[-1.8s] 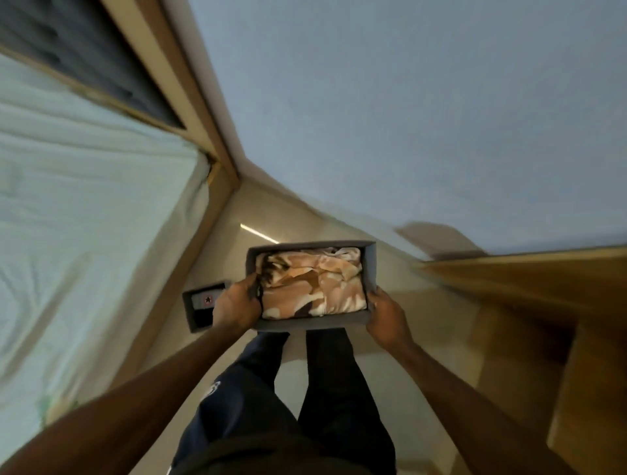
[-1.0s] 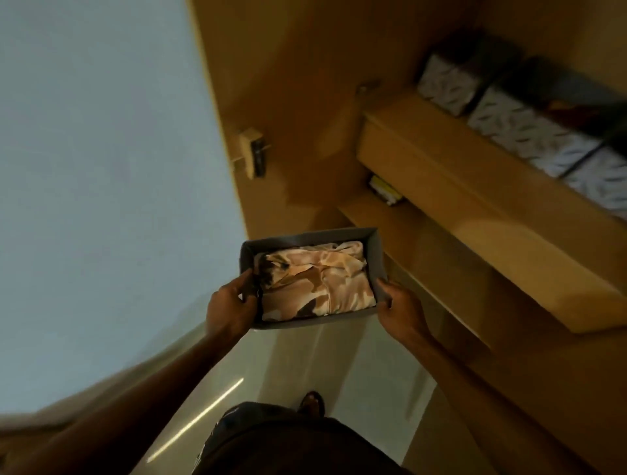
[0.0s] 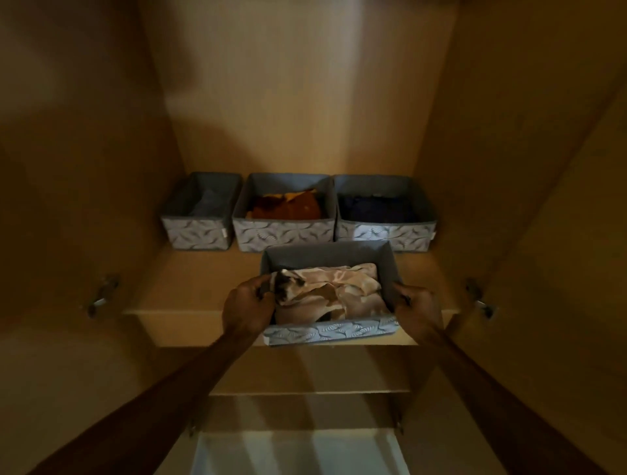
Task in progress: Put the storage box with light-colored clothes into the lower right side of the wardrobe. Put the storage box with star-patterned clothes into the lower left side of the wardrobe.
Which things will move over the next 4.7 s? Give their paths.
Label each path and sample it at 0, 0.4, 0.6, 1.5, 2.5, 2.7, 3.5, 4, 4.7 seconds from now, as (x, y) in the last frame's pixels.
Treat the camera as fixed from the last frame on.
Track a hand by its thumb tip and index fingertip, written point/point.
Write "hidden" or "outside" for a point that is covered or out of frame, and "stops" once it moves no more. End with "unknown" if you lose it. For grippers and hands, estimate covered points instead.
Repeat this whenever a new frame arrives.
gray storage box with light-colored clothes: (330, 295) (379, 268) (388, 267) (397, 265) (364, 258) stops
left hand: (269, 286)/(275, 274) (329, 248)/(331, 245) (358, 273)/(351, 257) (365, 280)/(360, 255) outside outside unknown
right hand: (402, 302)/(393, 283) (442, 273)/(435, 261) (442, 271)/(441, 265) (452, 275)/(455, 269) (294, 450)/(287, 436) outside unknown

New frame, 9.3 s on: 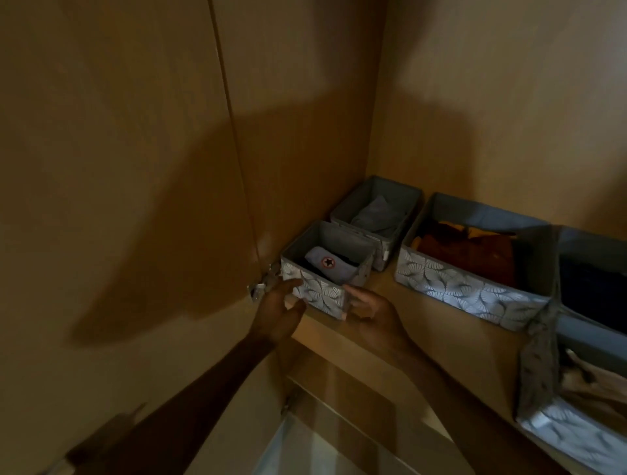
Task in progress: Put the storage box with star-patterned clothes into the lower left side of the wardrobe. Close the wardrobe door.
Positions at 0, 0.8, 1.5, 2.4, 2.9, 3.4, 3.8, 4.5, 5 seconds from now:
left hand: (304, 301)/(303, 282) outside outside unknown
right hand: (342, 315)/(343, 285) outside outside unknown

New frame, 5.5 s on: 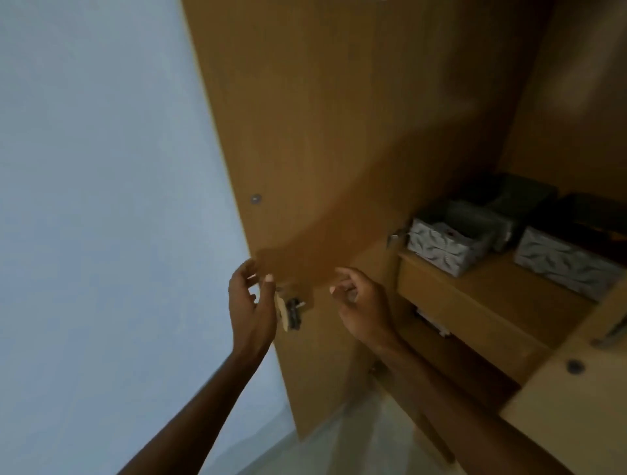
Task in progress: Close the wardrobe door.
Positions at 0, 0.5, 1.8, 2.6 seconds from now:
wooden wardrobe door with handle and keyhole: (583, 397) (583, 397) outside outside
wooden wardrobe door with handle and inner latch: (309, 186) (327, 174) (490, 163) (494, 153)
left hand: (269, 273)/(255, 260) (244, 249)/(262, 249) (549, 290)/(541, 289) (587, 269)/(583, 267)
right hand: (334, 285)/(336, 268) (315, 280)/(320, 262) (603, 287)/outside outside

